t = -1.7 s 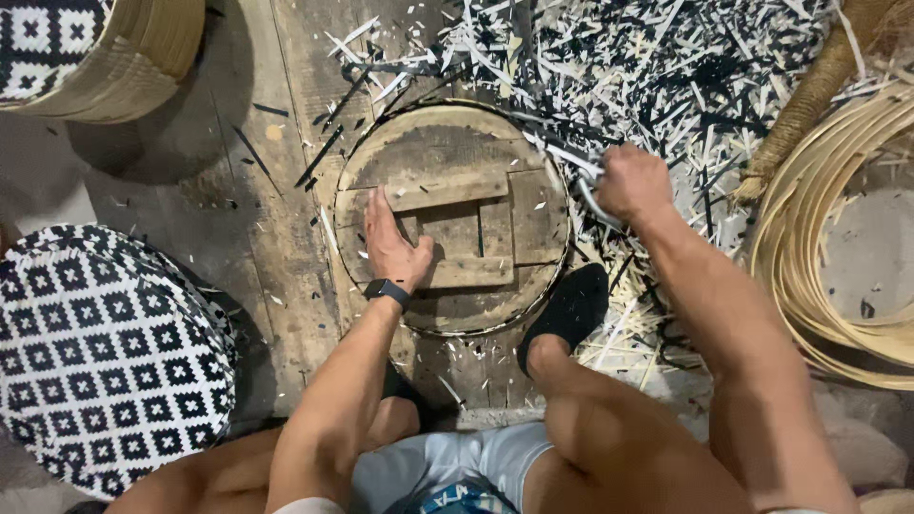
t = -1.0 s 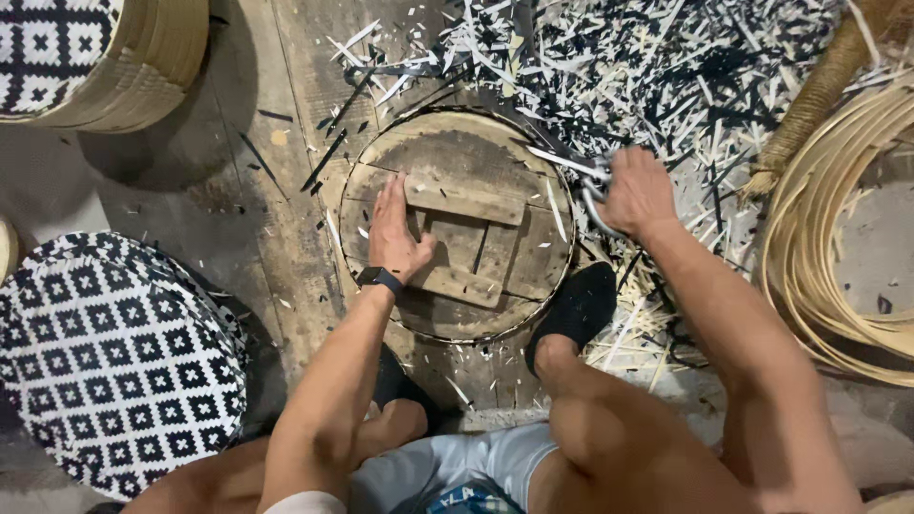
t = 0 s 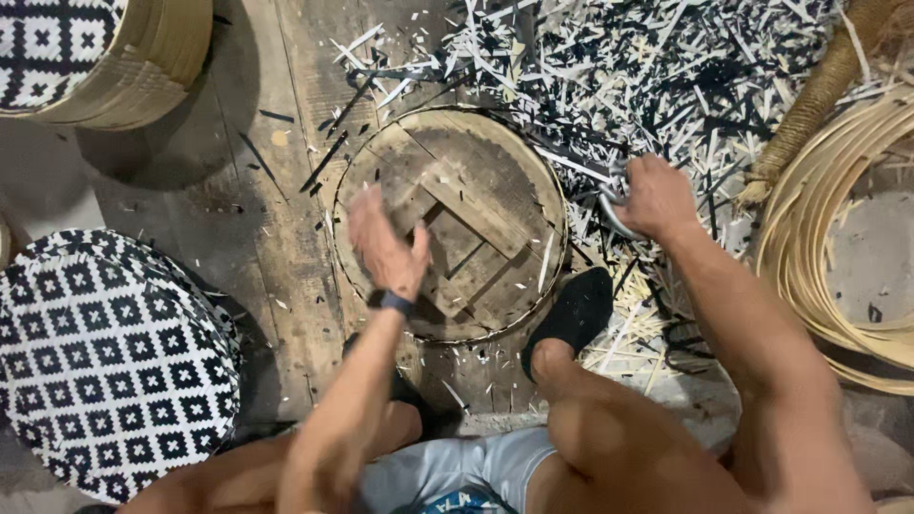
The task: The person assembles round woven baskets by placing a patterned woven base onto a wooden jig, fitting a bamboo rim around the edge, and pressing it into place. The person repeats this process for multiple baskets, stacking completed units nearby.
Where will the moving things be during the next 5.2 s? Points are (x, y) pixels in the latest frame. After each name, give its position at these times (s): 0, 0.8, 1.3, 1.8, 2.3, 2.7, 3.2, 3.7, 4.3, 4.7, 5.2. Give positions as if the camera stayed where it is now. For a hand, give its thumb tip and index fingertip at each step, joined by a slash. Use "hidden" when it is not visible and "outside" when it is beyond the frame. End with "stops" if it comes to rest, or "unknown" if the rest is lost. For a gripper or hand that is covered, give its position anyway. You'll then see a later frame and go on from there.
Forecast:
large metal scissors: (606, 183) (578, 176) (574, 174) (592, 169) (654, 191) (662, 183) stops
round wooden jig: (450, 226) (460, 226) (460, 233) (461, 232) (463, 233) (463, 233) (463, 233) (465, 227) (477, 211) (483, 178) (471, 166)
patterned woven basket with bamboo rim: (450, 226) (461, 228) (460, 234) (460, 232) (460, 227) (477, 226) (479, 222) (467, 223) (471, 210) (475, 180) (467, 169)
left hand: (421, 227)/(373, 188) (433, 253)/(371, 217) (428, 255)/(375, 209) (429, 253)/(376, 209) (453, 175)/(433, 146) (540, 148)/(521, 132) (511, 121)/(494, 113) (403, 133)/(391, 130) (364, 226)/(363, 233) (368, 219)/(365, 224) (446, 290)/(443, 285)
right hand: (612, 189)/(626, 170) (594, 186)/(609, 173) (590, 193)/(607, 168) (599, 177)/(614, 177) (635, 216)/(660, 197) (572, 223)/(576, 225) (569, 232)/(578, 228) (565, 250)/(577, 245) (569, 245)/(578, 256) (580, 206)/(588, 212) (570, 232)/(575, 235)

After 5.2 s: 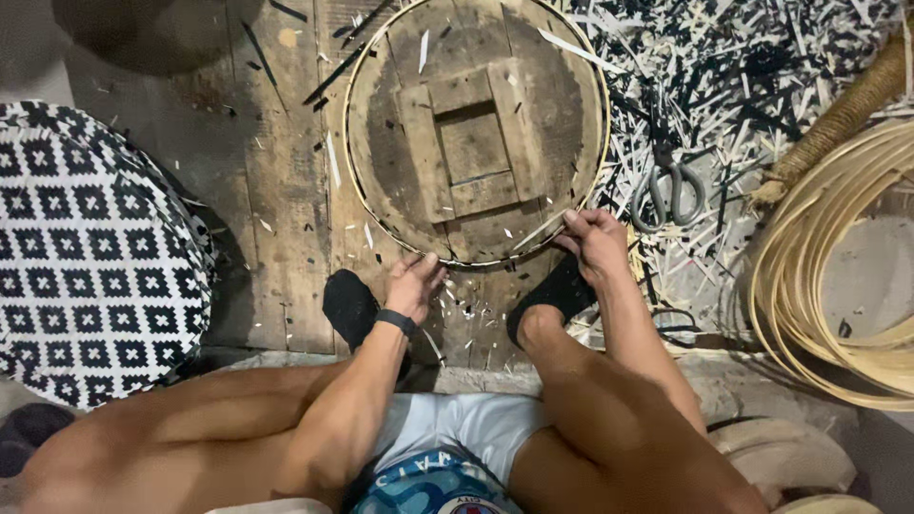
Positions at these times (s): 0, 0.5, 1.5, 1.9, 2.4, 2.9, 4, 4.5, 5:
round wooden jig: (476, 128) (483, 126) (467, 106) (543, 85) (587, 238) (583, 136) hidden (479, 122) (479, 122)
patterned woven basket with bamboo rim: (476, 128) (478, 128) (455, 122) (589, 124) (519, 88) (363, 62) (488, 92) outside outside
left hand: (432, 256)/(429, 250) (435, 251)/(425, 249) (383, 196)/(343, 178) (449, 162)/(400, 64) (365, 67)/outside outside/(154, 50) (485, 255)/(510, 221) (199, 32)/outside outside
right hand: (571, 212)/(576, 216) (568, 210)/(573, 220) (457, 90)/(485, 68) (536, 123)/(508, 89) (636, 215)/(582, 200) (605, 187)/(561, 160) (586, 241)/(588, 246) (582, 243)/(584, 243) (576, 232)/(579, 234)

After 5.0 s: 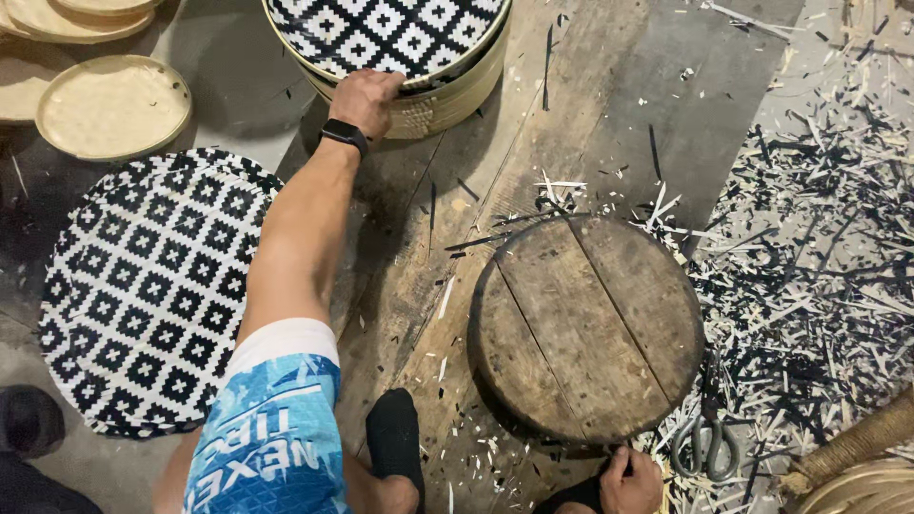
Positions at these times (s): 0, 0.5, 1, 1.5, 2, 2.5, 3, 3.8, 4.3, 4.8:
patterned woven basket with bamboo rim: (388, 20) (389, 32) (385, 22) (412, 57) stops
round black-and-white woven mat: (166, 291) (166, 291) (166, 291) (166, 291) (179, 290) (203, 218) (386, 266) (627, 330) (620, 306) (614, 302)
left hand: (376, 99)/(396, 84) (373, 103)/(397, 84) (373, 102)/(395, 83) (312, 284)/(286, 228) (251, 347)/(244, 348) (36, 263)/(60, 252) outside (511, 327)/(496, 306) (506, 260)/(487, 247) (501, 263)/(488, 254)
right hand: (620, 446)/(620, 450) (623, 445)/(625, 449) (628, 441)/(631, 445) (635, 435)/(636, 439) (633, 440)/(634, 449) (636, 453)/(636, 457) (632, 448)/(633, 453) (706, 413)/(705, 399) (717, 383)/(737, 388) (706, 368)/(708, 366)

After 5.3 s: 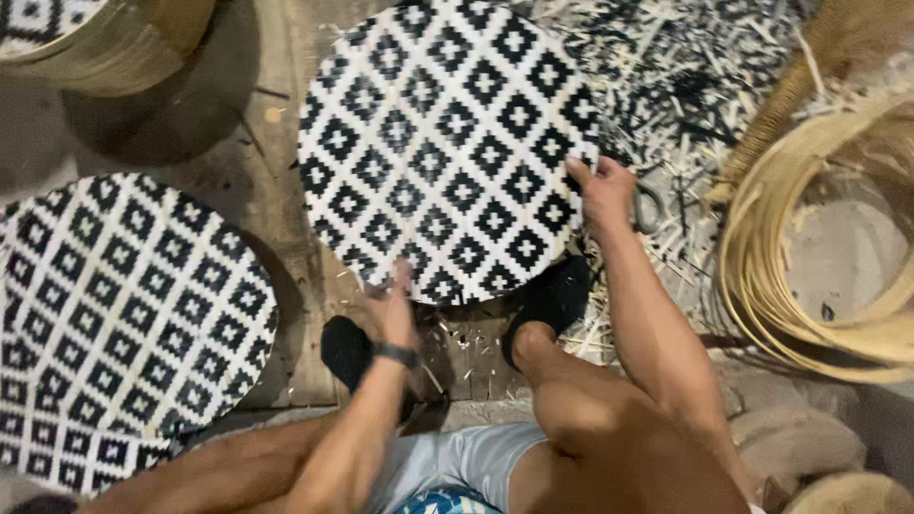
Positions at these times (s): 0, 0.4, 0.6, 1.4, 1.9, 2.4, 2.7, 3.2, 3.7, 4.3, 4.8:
round black-and-white woven mat: (448, 150) (426, 165) (426, 172) (422, 200) stops
thin bamboo hoop: hidden hidden (891, 226) outside (598, 360) (499, 459) (484, 479) (500, 450) (457, 380) (362, 194) (461, 386)
left hand: (400, 263)/(369, 281) (433, 294)/(427, 304) (436, 296)/(427, 307) (514, 326)/(509, 319) (330, 228)/(350, 263) (244, 341)/(329, 386) (245, 345)/(307, 395) (241, 352)/(328, 393) (249, 314)/(265, 335) (156, 288)/(204, 320) (201, 346)/(268, 312)
right hand: (564, 162)/(571, 156) (698, 186)/(726, 182) (747, 229)/(761, 232) (882, 265)/(868, 261) (495, 414)/(464, 355) (335, 381)/(347, 334) (309, 418)/(341, 371) (342, 373)/(370, 327) (436, 201)/(495, 189) (648, 72)/(601, 114) (498, 211)/(494, 209)

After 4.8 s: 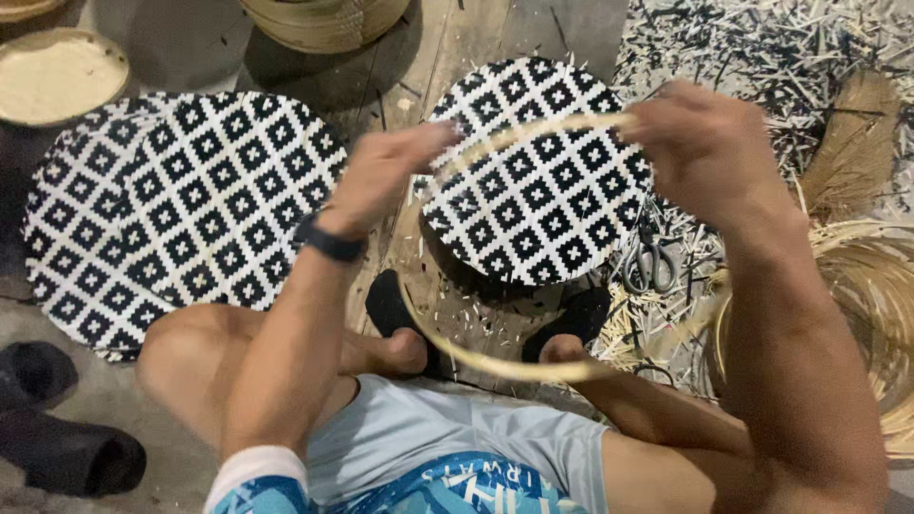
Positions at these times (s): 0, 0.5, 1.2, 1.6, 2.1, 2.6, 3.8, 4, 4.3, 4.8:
thin bamboo hoop: (564, 246) (579, 299) (523, 124) (566, 253) (554, 308) (547, 274) (545, 157) (528, 174) (528, 77) (534, 104)
left hand: (438, 131)/(457, 150) (471, 186)/(476, 231) (439, 86)/(463, 123) (473, 147)/(464, 188) (460, 141)/(448, 214) (458, 134)/(463, 188) (376, 103)/(377, 138) (344, 91)/(348, 126) (341, 93)/(356, 125) (351, 90)/(364, 122)
right hand: (637, 127)/(627, 134) (479, 205)/(534, 190) (463, 182)/(487, 144) (500, 165)/(577, 143) (453, 196)/(512, 189) (530, 130)/(584, 157) (686, 97)/(676, 70) (666, 121)/(652, 92) (724, 96)/(682, 97) (709, 133)/(685, 121)

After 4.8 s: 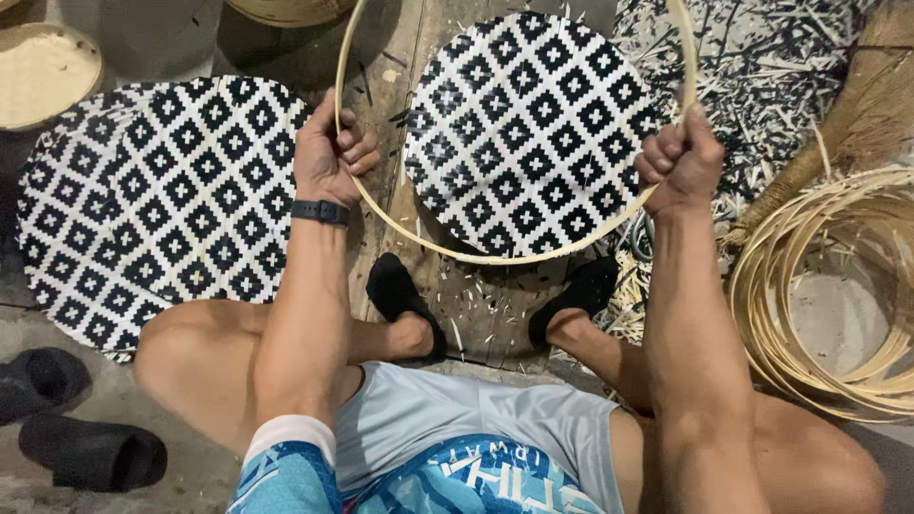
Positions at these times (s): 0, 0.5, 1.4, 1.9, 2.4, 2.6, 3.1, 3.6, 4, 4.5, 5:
thin bamboo hoop: (514, 89) (517, 189) (557, 287) (543, 293) (543, 285) (541, 176) (529, 225) (508, 115) (534, 109) (525, 130) (522, 152)
left hand: (324, 90)/(340, 122) (362, 116)/(360, 151) (433, 121)/(450, 207) (446, 133)/(448, 204) (440, 121)/(446, 193) (368, 109)/(413, 156) (370, 120)/(368, 158) (313, 81)/(348, 106) (351, 114)/(367, 143) (387, 123)/(392, 126) (413, 146)/(406, 142)
right hand: (702, 104)/(677, 93) (652, 96)/(642, 129) (461, 187)/(522, 176) (448, 204)/(491, 186) (464, 183)/(505, 166) (613, 58)/(630, 95) (618, 135)/(597, 95) (707, 107)/(658, 120) (713, 123)/(676, 139) (641, 155)/(647, 146) (620, 171)/(624, 163)

